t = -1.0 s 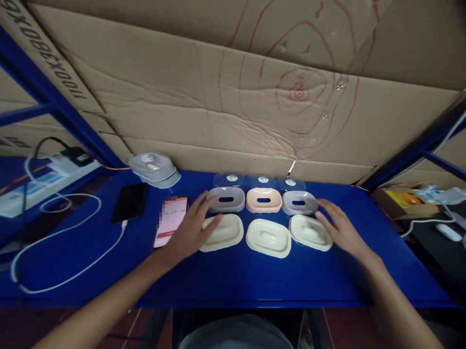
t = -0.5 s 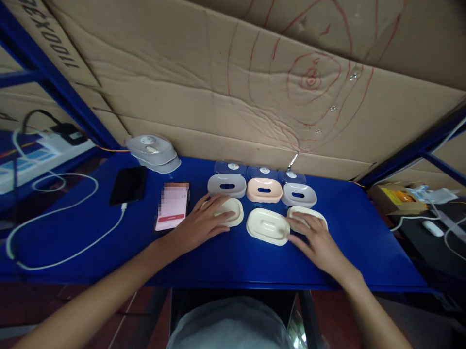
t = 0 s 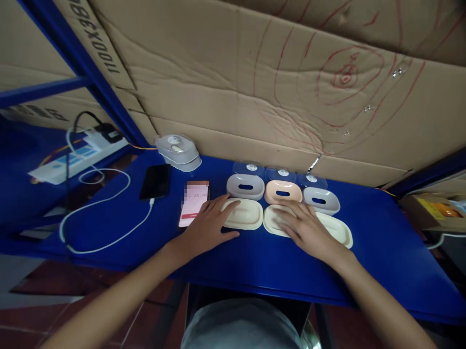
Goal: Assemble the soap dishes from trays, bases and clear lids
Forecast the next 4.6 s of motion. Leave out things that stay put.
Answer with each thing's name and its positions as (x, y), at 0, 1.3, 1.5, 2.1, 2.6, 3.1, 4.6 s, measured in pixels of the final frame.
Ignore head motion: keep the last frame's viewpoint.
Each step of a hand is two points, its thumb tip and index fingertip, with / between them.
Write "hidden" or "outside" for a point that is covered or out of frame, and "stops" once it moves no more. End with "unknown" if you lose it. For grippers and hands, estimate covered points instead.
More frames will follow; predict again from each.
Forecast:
grey slotted soap tray: (245, 187) (222, 187) (225, 184) (236, 186) (223, 189) (222, 192) (238, 172)
cream soap dish base: (282, 221) (286, 223) (286, 223) (286, 223) (286, 223) (286, 223) (273, 229)
clear lid with sticker: (249, 170) (240, 173) (244, 169) (239, 174) (233, 187) (227, 189) (239, 167)
left hand: (236, 231)/(240, 205) (205, 159)/(220, 171) (202, 160)/(219, 170) (223, 163)/(229, 170) (214, 164)/(221, 166) (206, 168)/(216, 170) (260, 241)/(268, 231)
right hand: (282, 223)/(272, 211) (240, 176)/(236, 166) (244, 171)/(241, 166) (239, 180)/(236, 166) (230, 191)/(226, 174) (220, 198)/(222, 177) (286, 207)/(282, 194)

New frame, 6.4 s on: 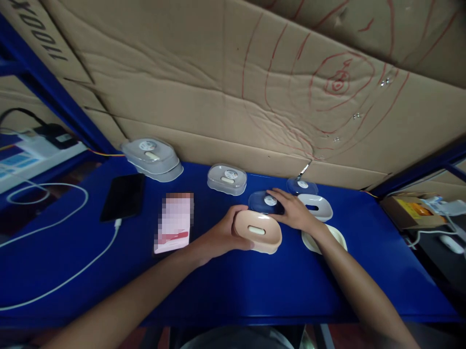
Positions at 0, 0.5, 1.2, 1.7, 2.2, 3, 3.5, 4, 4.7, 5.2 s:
pink slotted soap tray: (257, 232) (257, 227) (256, 221) (261, 219) (259, 217) (257, 224) (253, 228) (265, 216) (265, 183) (265, 183)
clear lid with sticker: (266, 202) (261, 223) (257, 212) (264, 223) (261, 228) (259, 222) (253, 218) (265, 207) (265, 179) (265, 179)
left hand: (253, 246)/(248, 209) (255, 248)/(247, 198) (239, 207)/(246, 203) (248, 233)/(249, 195) (252, 240)/(251, 210) (249, 212)/(254, 210) (240, 202)/(249, 211) (236, 198)/(244, 203) (246, 213)/(247, 213) (252, 224)/(253, 222)
right hand: (267, 213)/(267, 190) (263, 240)/(265, 210) (271, 232)/(271, 204) (279, 220)/(276, 199) (278, 232)/(278, 202) (271, 229)/(273, 201) (261, 254)/(270, 208) (277, 227)/(279, 203) (290, 200)/(278, 187) (327, 218)/(320, 215)

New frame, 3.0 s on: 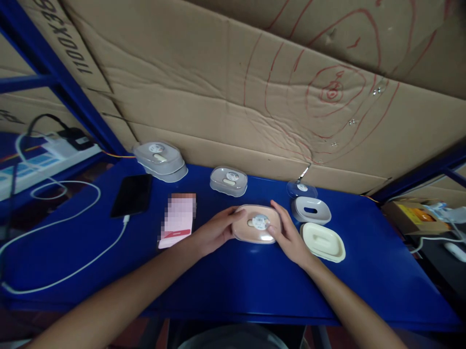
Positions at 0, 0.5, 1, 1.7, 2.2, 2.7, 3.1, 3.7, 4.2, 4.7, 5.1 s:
pink slotted soap tray: (256, 224) (252, 228) (263, 216) (265, 186) stops
grey slotted soap tray: (311, 210) (311, 210) (311, 210) (311, 210) (311, 210) (311, 210) (311, 210) (307, 211) (286, 212) (262, 220) (260, 215)
cream soap dish base: (323, 242) (323, 242) (323, 242) (323, 242) (323, 242) (277, 223) (270, 221) (250, 214) (257, 221) (253, 235) (260, 215)
clear lid with sticker: (258, 222) (253, 218) (264, 208) (265, 181) stops
left hand: (248, 212)/(253, 210) (240, 202)/(249, 211) (237, 198)/(244, 204) (245, 212)/(247, 213) (251, 224)/(252, 222) (249, 219)/(249, 208) (249, 215)/(248, 206) (240, 209)/(245, 202) (247, 212)/(253, 209) (252, 217)/(255, 212) (247, 210)/(253, 204)
right hand: (269, 229)/(271, 202) (259, 252)/(268, 208) (275, 227)/(277, 204) (289, 202)/(277, 189) (325, 220)/(318, 217) (270, 252)/(263, 229) (273, 243)/(260, 241) (305, 210)/(303, 204) (280, 228)/(276, 212) (264, 241)/(252, 228) (298, 203)/(299, 188)

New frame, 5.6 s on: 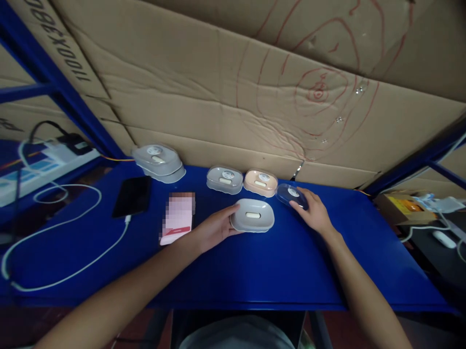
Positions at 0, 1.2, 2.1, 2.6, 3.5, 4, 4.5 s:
grey slotted soap tray: (225, 181) (225, 181) (236, 204) (237, 215) (247, 221) (243, 230) (242, 213)
grey slotted soap tray: (252, 216) (260, 221) (294, 201) (297, 194) stops
cream soap dish base: hidden hidden hidden hidden hidden (245, 241) (235, 253)
clear lid with sticker: (226, 176) (226, 176) (235, 199) (227, 189) (226, 194) stops
clear lid with sticker: (292, 196) (263, 218) (295, 197) (297, 190) stops
left hand: (242, 205)/(249, 205) (248, 210)/(253, 211) (229, 212)/(238, 199) (232, 198)/(229, 184) (244, 210)/(235, 222) (247, 227)/(240, 232) (241, 225)/(238, 222)
right hand: (291, 203)/(296, 188) (264, 243)/(267, 204) (298, 212)/(301, 189) (257, 240)/(249, 220) (257, 240)/(251, 223) (265, 232)/(259, 217) (260, 249)/(251, 249)

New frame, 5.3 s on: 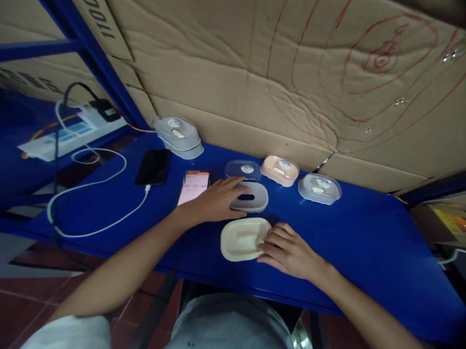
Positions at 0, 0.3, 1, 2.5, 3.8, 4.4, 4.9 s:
grey slotted soap tray: (249, 197) (258, 204) (266, 217) (260, 218) (264, 204) (259, 193) (247, 163)
cream soap dish base: (246, 239) (247, 231) (266, 233) (261, 218) hidden hidden hidden
clear lid with sticker: (243, 171) (243, 171) (243, 171) (248, 182) (266, 199) (261, 189) (248, 157)
left hand: (244, 213)/(250, 192) (254, 224)/(259, 199) (251, 243)/(271, 213) (245, 195)/(244, 178) (255, 222)/(264, 196) (248, 204)/(256, 185) (240, 173)/(247, 152)
right hand: (258, 260)/(259, 249) (267, 239)/(264, 227) (275, 234)/(268, 215) (271, 238)/(267, 224) (282, 217)/(279, 197) (281, 218)/(281, 194) (280, 219)/(273, 203)

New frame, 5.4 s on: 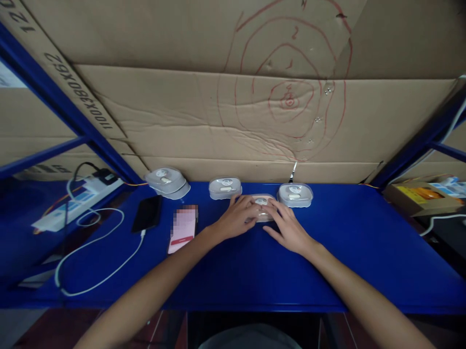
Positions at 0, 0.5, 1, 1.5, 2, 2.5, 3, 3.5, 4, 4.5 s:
pink slotted soap tray: (261, 209) (254, 220) (253, 224) (253, 222) (254, 224) (256, 224) (251, 210) (251, 214) stops
clear lid with sticker: (261, 204) (254, 214) (254, 218) (253, 214) (255, 215) (257, 214) (251, 202) (251, 209) (256, 212) (260, 191)
left hand: (256, 219)/(263, 209) (249, 233)/(252, 208) (248, 225)/(250, 208) (248, 221)/(248, 204) (250, 225)/(251, 207) (249, 226)/(251, 206) (245, 217)/(244, 199) (242, 213)/(241, 203) (248, 224)/(245, 201) (255, 255)/(263, 228)
right hand: (265, 228)/(261, 207) (263, 231)/(258, 210) (262, 237)/(260, 209) (260, 238)/(253, 228) (258, 236)/(253, 231) (260, 234)/(255, 230) (262, 231)/(257, 224) (249, 267)/(247, 260) (264, 228)/(261, 205) (266, 200)/(263, 184)

